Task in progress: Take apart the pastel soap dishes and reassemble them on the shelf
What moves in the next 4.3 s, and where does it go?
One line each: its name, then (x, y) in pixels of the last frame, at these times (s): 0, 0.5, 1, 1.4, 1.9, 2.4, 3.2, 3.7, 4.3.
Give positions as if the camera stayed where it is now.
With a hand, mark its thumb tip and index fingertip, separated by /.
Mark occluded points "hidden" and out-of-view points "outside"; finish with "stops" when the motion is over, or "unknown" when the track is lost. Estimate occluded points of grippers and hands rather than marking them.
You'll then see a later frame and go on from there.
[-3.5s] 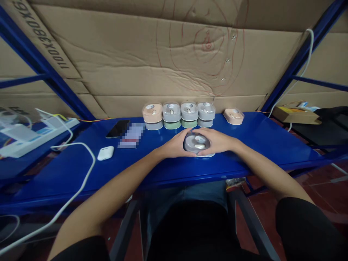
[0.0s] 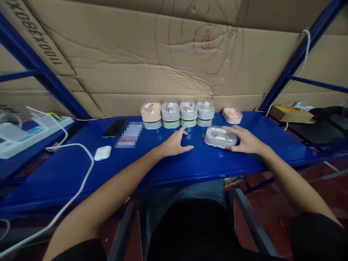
clear soap dish lid: (221, 134) (234, 103) (231, 104) (237, 106) stops
gray soap dish insert: (221, 138) (234, 106) (230, 108) (237, 111) stops
clear soap dish lid: (206, 107) (206, 107) (206, 107) (204, 107) (212, 106) (193, 136) (216, 130) stops
gray soap dish insert: (206, 112) (206, 112) (206, 112) (203, 113) (212, 110) (193, 140) (197, 136) (185, 130) (196, 137)
cream soap dish base: hidden hidden hidden hidden (211, 115) (194, 148) (198, 148) stops
left hand: (193, 147)/(189, 126) (193, 148)/(189, 127) (193, 149)/(189, 129) (192, 149)/(189, 129) (191, 134)/(188, 123) (194, 150)/(190, 126) (193, 141)/(194, 141) (186, 134)/(180, 136) (194, 147)/(191, 141)
right hand: (226, 147)/(221, 127) (232, 109)/(242, 102) (222, 109)/(232, 96) (204, 123)/(201, 106) (214, 118)/(216, 101) (195, 153)/(186, 130) (214, 141)/(208, 126) stops

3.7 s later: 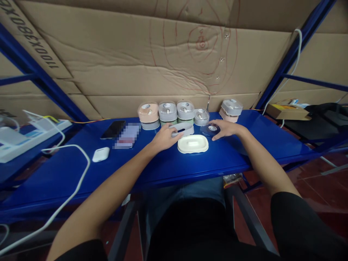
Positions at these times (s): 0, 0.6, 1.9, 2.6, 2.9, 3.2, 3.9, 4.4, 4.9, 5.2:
clear soap dish lid: (210, 130) (212, 130) (194, 137) (222, 128) (219, 123) (215, 115) stops
gray soap dish insert: (182, 130) (193, 136) (194, 142) (222, 132) (218, 127) (214, 119) stops
cream soap dish base: (193, 144) (193, 144) (196, 151) hidden hidden hidden hidden hidden hidden hidden
clear soap dish lid: (201, 115) (201, 115) (201, 115) (201, 115) (201, 115) (201, 115) (200, 116) (199, 129) (195, 133) (209, 125)
gray soap dish insert: (201, 119) (201, 119) (201, 119) (201, 119) (201, 119) (201, 119) (198, 121) (198, 133) (197, 140) (196, 139)
left hand: (183, 134)/(178, 136) (192, 147)/(188, 141) (194, 155)/(187, 126) (191, 146)/(189, 132) (191, 147)/(189, 133) (191, 147)/(189, 133) (190, 147)/(190, 134) (193, 149)/(188, 129) (192, 152)/(189, 123) (192, 153)/(195, 141)
right hand: (212, 140)/(205, 126) (212, 141)/(205, 126) (196, 151)/(185, 133) (220, 137)/(224, 123) (218, 129)/(220, 120) (211, 119)/(214, 114) (197, 127)/(198, 118) (198, 139)/(197, 124) (195, 144)/(189, 124) (204, 133)/(207, 122)

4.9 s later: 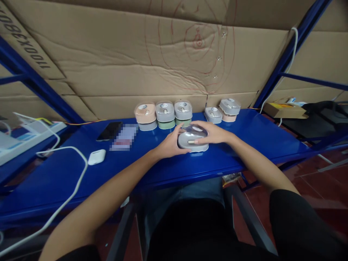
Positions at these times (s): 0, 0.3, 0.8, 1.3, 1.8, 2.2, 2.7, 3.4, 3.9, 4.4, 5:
clear soap dish lid: (193, 133) (207, 124) (207, 127) (207, 127) (210, 127) (209, 127) (207, 122) (191, 137) (195, 133) (214, 100) (212, 104)
gray soap dish insert: (194, 141) (193, 141) (192, 138) (178, 131) (189, 132) (195, 137) (194, 139) (192, 142) (195, 138) (213, 104) (210, 108)
left hand: (191, 152)/(187, 124) (190, 153)/(193, 141) (190, 147)/(192, 140) (179, 137)/(174, 136) (189, 142)/(185, 137) (194, 149)/(191, 140) (193, 151)/(191, 132) (192, 154)/(184, 124) (199, 161)/(194, 138) unknown
right hand: (193, 145)/(187, 125) (202, 133)/(205, 122) (203, 137)/(205, 124) (205, 137)/(206, 124) (205, 137)/(205, 123) (206, 137)/(206, 123) (205, 131)/(206, 118) (191, 149)/(182, 131) (199, 146)/(190, 124) (208, 105)/(219, 97) (202, 106)/(211, 98)

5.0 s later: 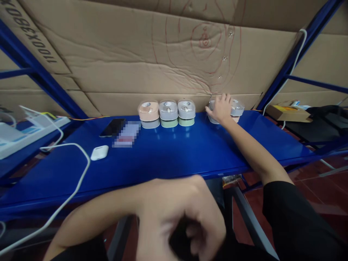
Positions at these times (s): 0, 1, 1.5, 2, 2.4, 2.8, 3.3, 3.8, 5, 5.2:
clear soap dish lid: (186, 107) (196, 106) (191, 129) (203, 119) (208, 125) (206, 126) (206, 125) (203, 120) (197, 132) (201, 128)
gray soap dish insert: (186, 112) (196, 110) (191, 135) (193, 138) (190, 128) (184, 129) (195, 139) (194, 140) (197, 137) (202, 133)
cream soap dish base: hidden (194, 116) (198, 144) (197, 145) (197, 145) (197, 145) (197, 145) (197, 145) hidden hidden
right hand: (205, 106)/(215, 99) (201, 116)/(201, 103) (193, 144)/(187, 124) (200, 125)/(204, 123) (203, 132)/(209, 126) (204, 134)/(209, 126) (206, 133)/(210, 124) (199, 129)/(202, 116) (202, 147)/(197, 125) (205, 142)/(206, 126)

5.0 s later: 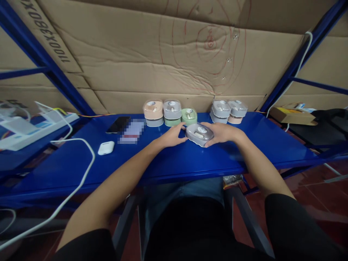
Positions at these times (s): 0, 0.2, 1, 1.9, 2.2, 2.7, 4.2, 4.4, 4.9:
clear soap dish lid: (199, 132) (204, 128) (204, 114) stops
gray soap dish insert: (199, 136) (204, 133) (204, 118) (209, 118) stops
clear soap dish lid: (189, 114) (189, 114) (189, 114) (189, 119) (189, 125) (189, 137) (212, 124) (213, 125) (212, 129)
green soap dish insert: (189, 117) (189, 117) (189, 117) (189, 123) (189, 128) (190, 141) (195, 136) (195, 135) (187, 126)
left hand: (188, 140)/(189, 125) (188, 138)/(189, 126) (193, 142)/(193, 136) (183, 130)/(184, 132) (179, 127)/(182, 127) (191, 133)/(189, 121) (193, 143)/(194, 138) (194, 138)/(192, 138) (188, 129)/(184, 131)
right hand: (204, 147)/(199, 125) (207, 142)/(209, 127) (210, 121)/(210, 115) (187, 130)/(189, 118) (186, 131)/(188, 125) (191, 128)/(192, 124) (206, 127)/(209, 124) (207, 132)/(209, 125) (211, 140)/(208, 124)

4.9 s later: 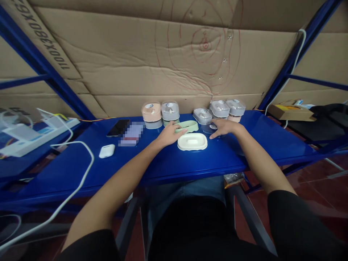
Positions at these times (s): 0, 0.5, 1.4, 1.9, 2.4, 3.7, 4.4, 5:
clear soap dish lid: (210, 128) (207, 127) (200, 125) (195, 133) (194, 134) (201, 101) (199, 106) (203, 107)
green soap dish insert: (186, 127) (194, 139) (196, 137) (195, 137) (194, 137) (200, 105) (198, 109) (204, 110)
cream soap dish base: (192, 142) (192, 142) (192, 142) (199, 146) (199, 145) hidden hidden hidden
left hand: (187, 130)/(183, 131) (193, 146)/(191, 140) (193, 148)/(193, 123) (194, 150)/(189, 121) (193, 149)/(189, 121) (186, 138)/(184, 121) (186, 139)/(185, 125) (182, 130)/(172, 134)

